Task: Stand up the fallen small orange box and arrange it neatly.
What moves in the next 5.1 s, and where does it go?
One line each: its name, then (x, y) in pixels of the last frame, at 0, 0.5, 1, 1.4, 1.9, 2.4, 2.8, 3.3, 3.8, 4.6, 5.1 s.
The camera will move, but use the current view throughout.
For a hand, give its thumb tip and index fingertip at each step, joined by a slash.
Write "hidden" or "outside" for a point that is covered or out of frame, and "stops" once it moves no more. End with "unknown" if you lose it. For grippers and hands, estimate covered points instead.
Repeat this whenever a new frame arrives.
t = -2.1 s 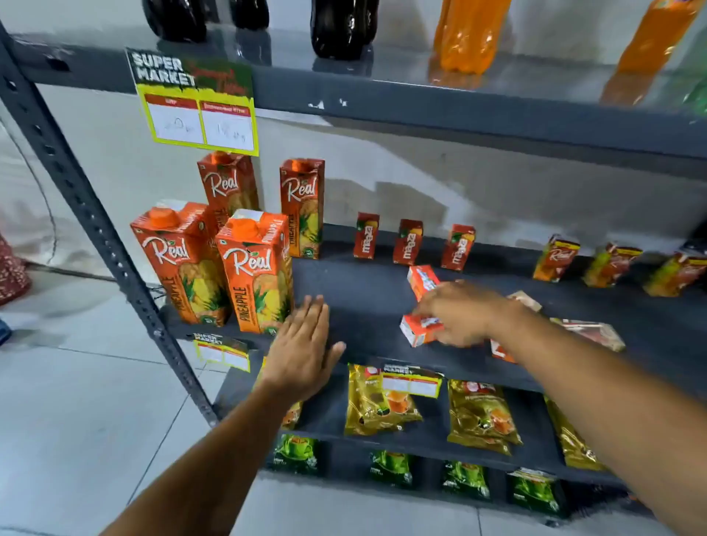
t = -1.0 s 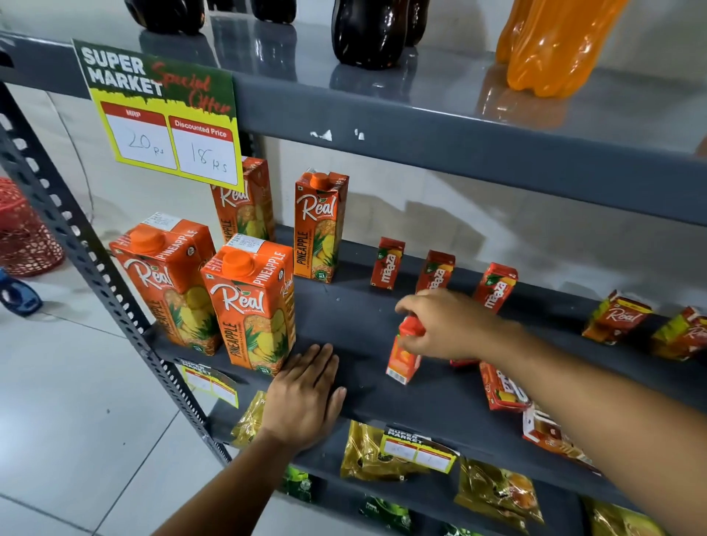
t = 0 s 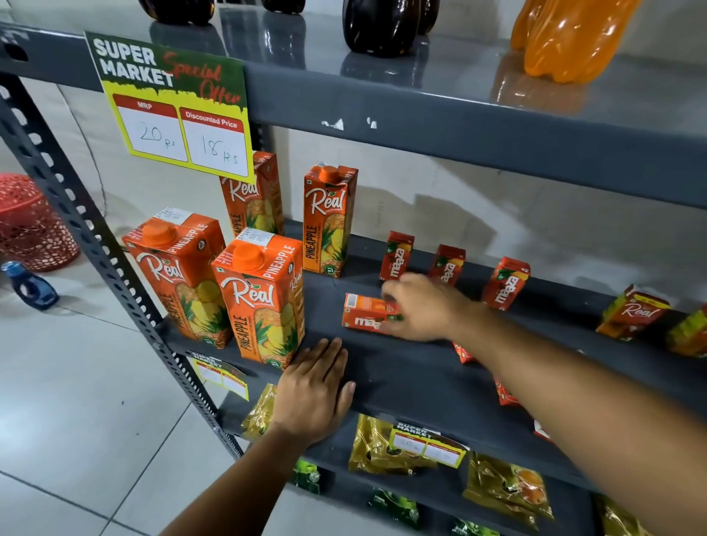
small orange Maaza juice box: (464, 353) (464, 353) (464, 353) (464, 353) (460, 331) (454, 350) (450, 345) (449, 336) (447, 338) (443, 333) (443, 333)
small orange Maaza juice box: (505, 391) (505, 391) (505, 391) (505, 391) (505, 391) (505, 391) (505, 391) (505, 391) (505, 391) (517, 373) (508, 345)
right hand: (385, 338)/(382, 303) (391, 329)/(385, 296) (379, 307)/(372, 281) (437, 290)/(439, 274) (466, 351)/(469, 319) (461, 325)/(440, 320) (445, 343)/(427, 332) (448, 333)/(439, 297) (433, 332)/(443, 322) (491, 395)/(520, 364) (519, 336)/(488, 327)

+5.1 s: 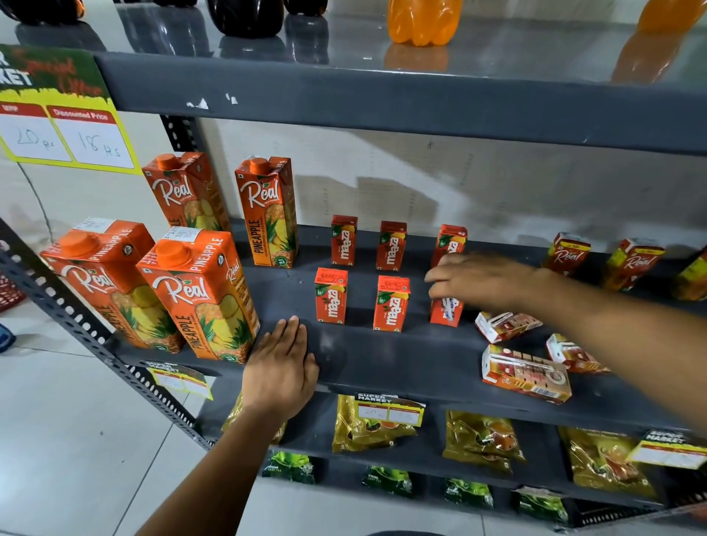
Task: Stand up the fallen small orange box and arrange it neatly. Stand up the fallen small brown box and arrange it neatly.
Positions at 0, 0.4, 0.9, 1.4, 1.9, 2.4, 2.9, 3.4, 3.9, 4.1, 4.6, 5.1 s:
small brown Real juice box: (577, 355) (577, 355) (577, 355) (577, 355) (577, 355) (615, 358) (650, 316) (619, 320) (611, 315) (610, 322) (612, 297) (602, 310)
left hand: (306, 356)/(296, 337) (307, 356)/(296, 337) (305, 358)/(294, 339) (387, 389)/(381, 358) (468, 384)/(445, 356) (474, 384)/(445, 356) stops
right hand: (460, 294)/(432, 291) (475, 291)/(435, 276) (433, 296)/(458, 280) (498, 290)/(504, 259) (601, 359)/(578, 308) (615, 381)/(593, 342) (654, 306)/(609, 289) (646, 298)/(589, 281) (642, 298)/(587, 274) (628, 306)/(585, 297) (602, 323)/(626, 306) (573, 322)/(626, 314)

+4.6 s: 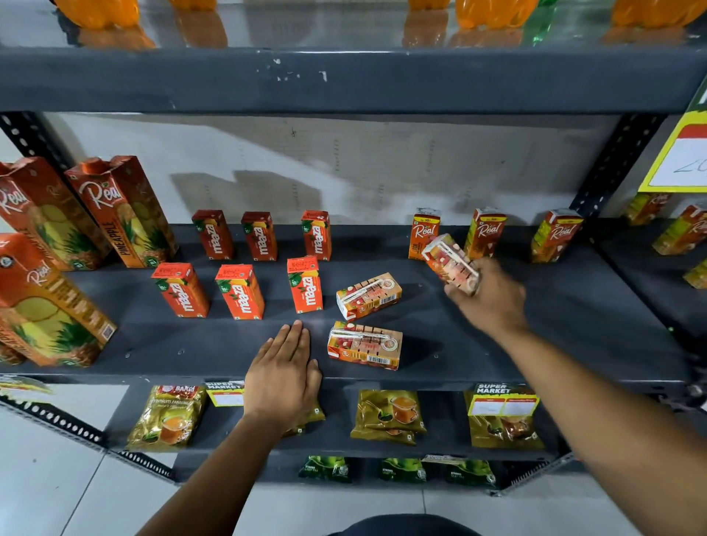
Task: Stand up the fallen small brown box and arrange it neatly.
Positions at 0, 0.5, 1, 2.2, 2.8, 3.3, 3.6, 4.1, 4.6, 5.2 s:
small brown Real juice box: (452, 264) (445, 278) (452, 275) (446, 278) stops
small brown Real juice box: (365, 345) (365, 345) (365, 345) (354, 342) (511, 278) (507, 282) (507, 282) (505, 281) stops
small brown Real juice box: (369, 296) (369, 296) (369, 296) (369, 296) (369, 296) (369, 296) (369, 296) (369, 296) (369, 296) (355, 303)
right hand: (445, 290)/(468, 272) (420, 292)/(471, 280) (428, 293)/(469, 257) (352, 355)/(362, 320) (490, 283)/(525, 280) (520, 277)/(516, 246) (501, 269)/(510, 253) (493, 277)/(510, 260) (505, 280)/(494, 246) (379, 312)/(349, 281)

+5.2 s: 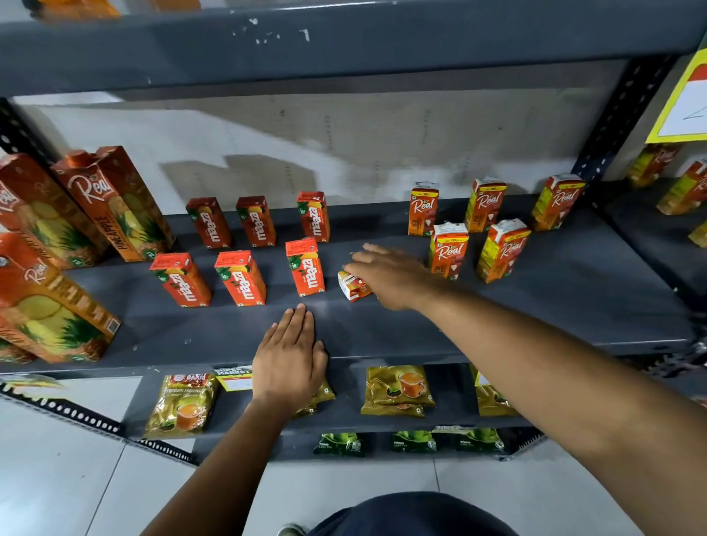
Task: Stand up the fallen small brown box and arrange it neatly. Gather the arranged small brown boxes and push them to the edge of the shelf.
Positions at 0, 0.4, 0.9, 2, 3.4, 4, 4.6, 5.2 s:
small brown Real juice box: (447, 251) (447, 251) (447, 251) (447, 251) (470, 253) (464, 254) (465, 256) (479, 285)
small brown Real juice box: (502, 250) (502, 250) (502, 250) (502, 250) (502, 249) (508, 255) (512, 254) (540, 282)
small brown Real juice box: (357, 283) (382, 267) (578, 251) (577, 251) (536, 244) (548, 254) (546, 251) (574, 281)
left hand: (318, 341)/(306, 317) (317, 341)/(307, 314) (426, 321)/(409, 289) (430, 321)/(406, 292) (485, 240)/(467, 243) (481, 237)/(470, 243) (488, 236)/(469, 243) (514, 266)/(496, 271)
right hand: (382, 290)/(350, 261) (373, 287)/(384, 249) (557, 253)/(590, 233) (586, 254)/(565, 214) (556, 209)/(533, 224) (579, 225)/(549, 231) (566, 223)/(544, 233) (595, 254)/(572, 263)

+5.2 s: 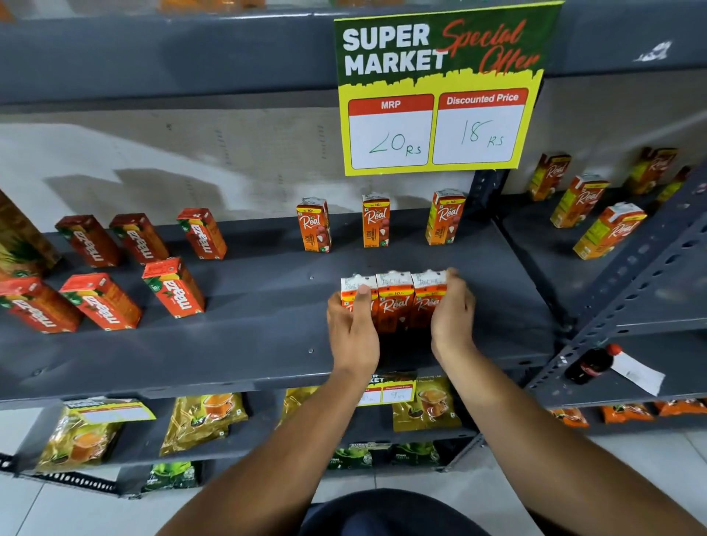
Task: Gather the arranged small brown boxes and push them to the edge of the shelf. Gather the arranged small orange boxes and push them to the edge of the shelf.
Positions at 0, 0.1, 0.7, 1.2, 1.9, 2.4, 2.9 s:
small orange Maaza juice box: (38, 305) (38, 305) (38, 305) (38, 305) (34, 303) (70, 304) (43, 322)
small orange Maaza juice box: (102, 301) (102, 301) (102, 301) (102, 301) (102, 301) (97, 299) (67, 320)
small orange Maaza juice box: (173, 287) (173, 287) (173, 287) (173, 287) (164, 287) (111, 295) (78, 318)
small brown Real juice box: (359, 302) (361, 313) (367, 323) (376, 332) stops
small brown Real juice box: (394, 301) (398, 312) (400, 324) (385, 325) hidden hidden hidden
small brown Real juice box: (429, 298) (434, 310) (441, 318) (422, 308) hidden hidden hidden
left hand: (363, 286)/(358, 290) (364, 299)/(361, 301) (339, 317)/(332, 301) (178, 352)/(188, 326) (17, 267)/(45, 268) (53, 274)/(72, 283) (13, 281)/(15, 317)
right hand: (450, 271)/(439, 279) (454, 284)/(445, 290) (507, 298)/(466, 282) (407, 317)/(408, 302) (176, 251)/(162, 261) (135, 270)/(134, 282) (116, 287)/(113, 301)

